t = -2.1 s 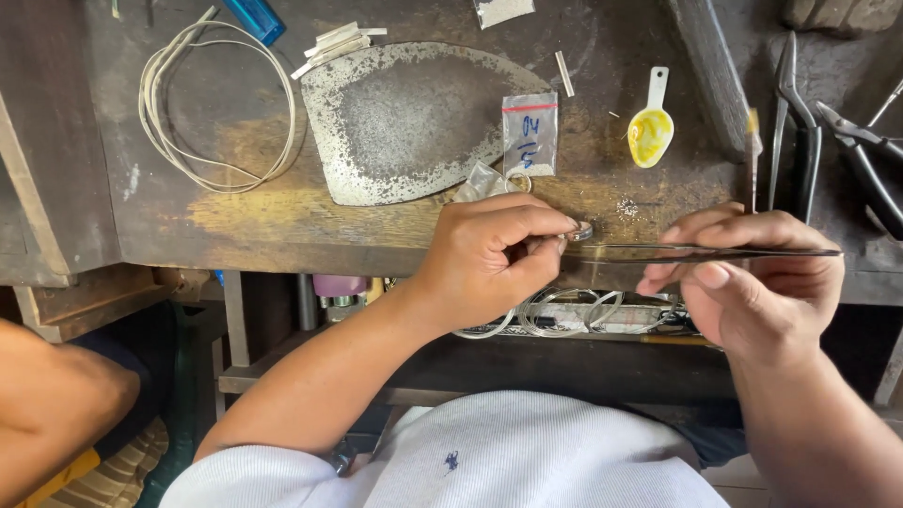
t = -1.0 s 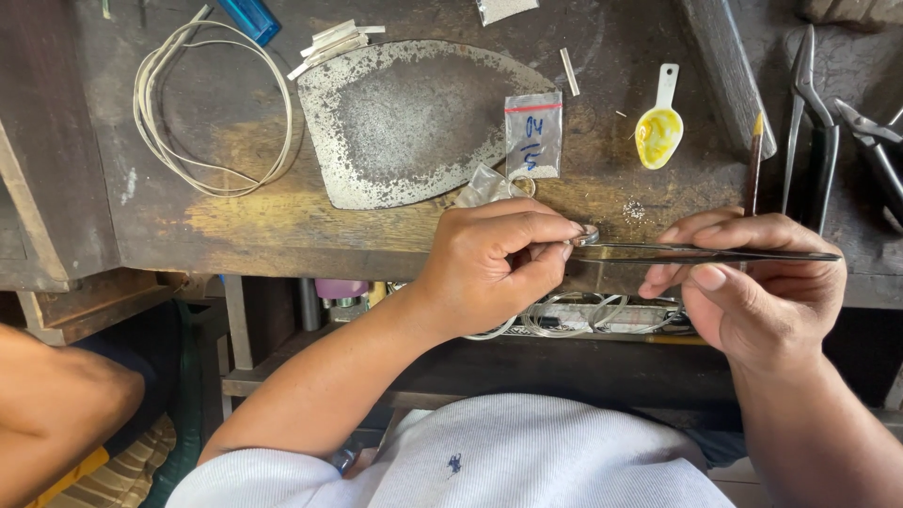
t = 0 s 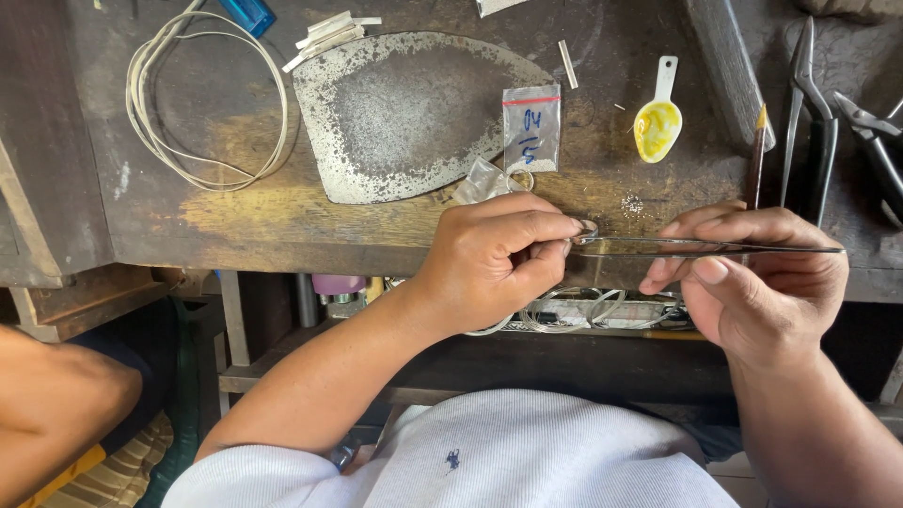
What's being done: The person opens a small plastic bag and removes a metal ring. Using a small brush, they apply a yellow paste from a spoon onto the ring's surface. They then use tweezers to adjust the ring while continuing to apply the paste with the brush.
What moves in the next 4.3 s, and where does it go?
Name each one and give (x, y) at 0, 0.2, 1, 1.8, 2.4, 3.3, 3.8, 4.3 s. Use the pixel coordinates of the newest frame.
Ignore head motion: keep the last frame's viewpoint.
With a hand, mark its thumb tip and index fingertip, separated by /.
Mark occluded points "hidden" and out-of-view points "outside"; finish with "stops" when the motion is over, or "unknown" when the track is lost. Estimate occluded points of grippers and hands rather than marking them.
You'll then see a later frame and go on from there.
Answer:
small brown paintbrush: (755, 179) (755, 178) (776, 184) (774, 185) (765, 190) stops
left hand: (564, 234)/(578, 229) (564, 234)/(578, 229) (572, 241)/(574, 239) (586, 248)/(580, 248) (588, 248)/(582, 252) (588, 249)/(582, 250) (589, 250)/(583, 251) (569, 237)/(576, 232)
right hand: (702, 273)/(699, 237) (701, 272)/(701, 237) (721, 278)/(715, 244) (712, 274)/(710, 241) (703, 280)/(702, 244) (703, 277)/(704, 241) stops

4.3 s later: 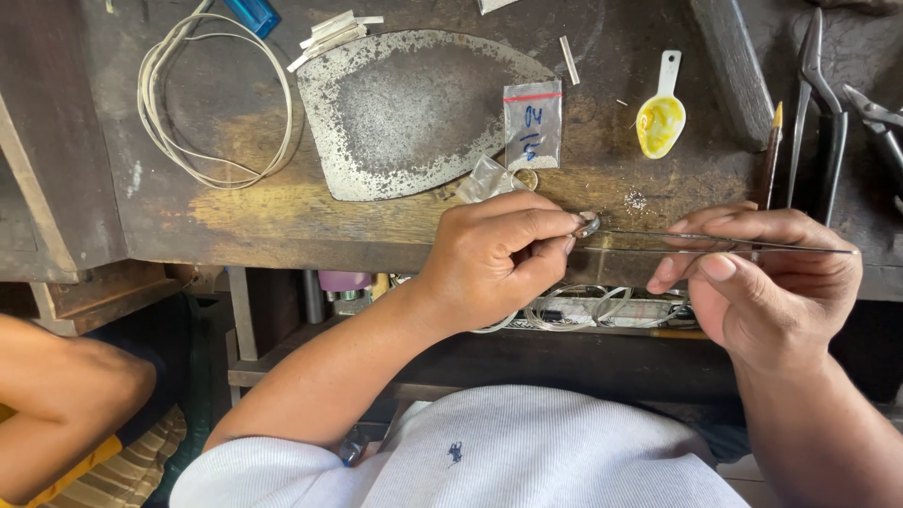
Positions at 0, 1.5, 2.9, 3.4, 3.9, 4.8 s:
left hand: (570, 233)/(576, 228) (566, 233)/(577, 225) (568, 234)/(579, 226) (586, 246)/(576, 246) stops

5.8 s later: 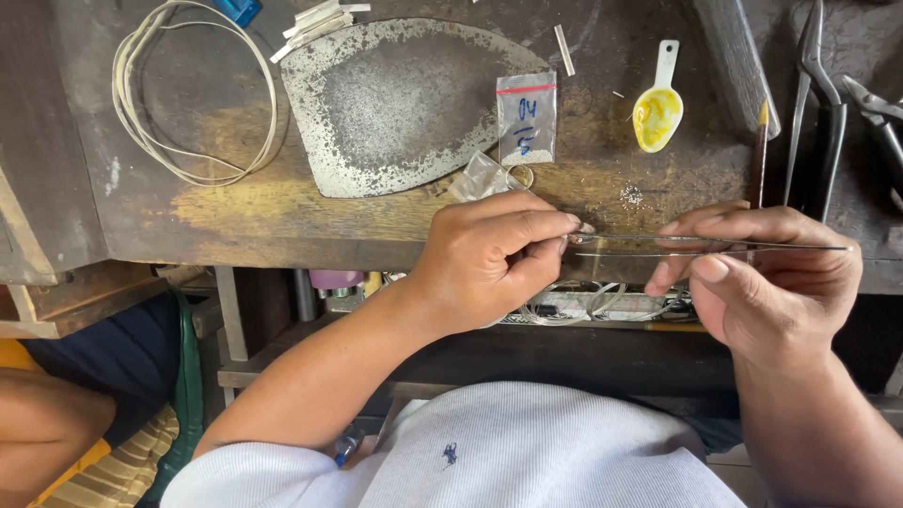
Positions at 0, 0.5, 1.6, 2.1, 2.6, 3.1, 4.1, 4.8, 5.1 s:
silver metal ring: (583, 231) (583, 229) (583, 229) (582, 230) (578, 226) (580, 214) stops
long metal tweezers: (713, 246) (710, 245) (718, 247) (715, 247) (801, 238) (776, 237) (749, 244) (719, 243) (718, 243)
small brown paintbrush: (761, 176) (755, 177) (765, 177) (763, 180) (871, 161) (853, 177) (823, 174) (788, 179) (787, 177)
right hand: (706, 274)/(698, 234) (700, 271)/(693, 234) (709, 272)/(704, 233) (706, 274)/(701, 236) (801, 256)/(793, 223) (744, 237)/(757, 220) (751, 259)/(741, 234) (718, 253)/(713, 231) (716, 256)/(713, 229)

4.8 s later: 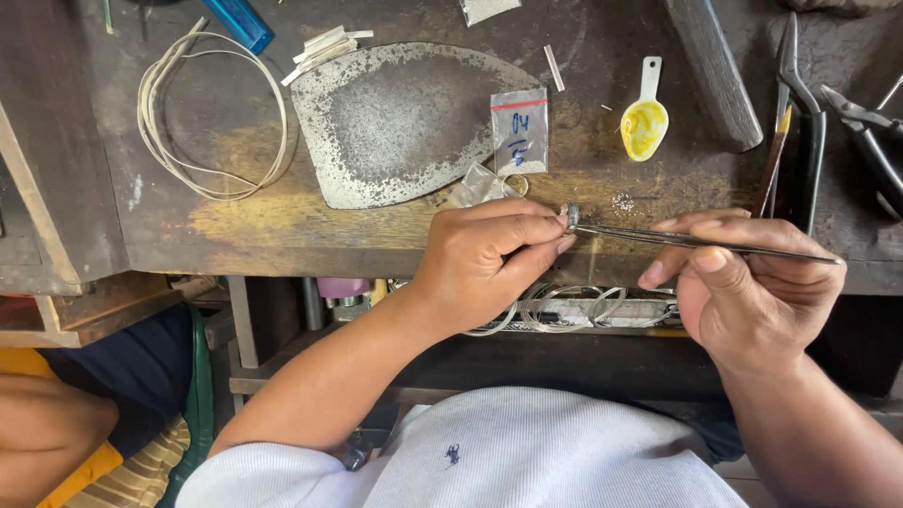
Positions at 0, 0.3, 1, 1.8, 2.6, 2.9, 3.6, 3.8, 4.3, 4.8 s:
long metal tweezers: (705, 244) (704, 243) (703, 243) (702, 244) hidden hidden (818, 220) stops
small brown paintbrush: (768, 182) (766, 180) (768, 178) (767, 176) hidden hidden (689, 238) (671, 232) stops
left hand: (569, 239)/(566, 236) (569, 239)/(567, 236) (569, 237)/(567, 235) (569, 237)/(567, 235) (542, 231)/(553, 223) (546, 239)/(557, 231) (540, 227)/(550, 218) stops

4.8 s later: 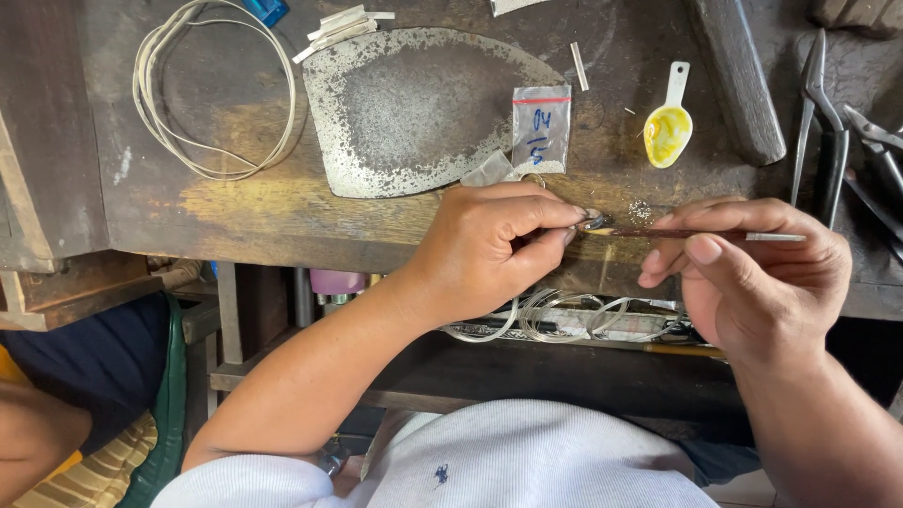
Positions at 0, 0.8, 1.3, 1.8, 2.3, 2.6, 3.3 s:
silver metal ring: (594, 219) (574, 251) stops
small brown paintbrush: (696, 234) (681, 240) (679, 241) (680, 241) (679, 247) (678, 245) (710, 244)
right hand: (698, 248)/(687, 227) (681, 247)/(672, 230) (677, 249)/(669, 232) (678, 249)/(672, 232) (680, 257)/(670, 236) (678, 257)/(668, 236) (725, 251)/(707, 235)

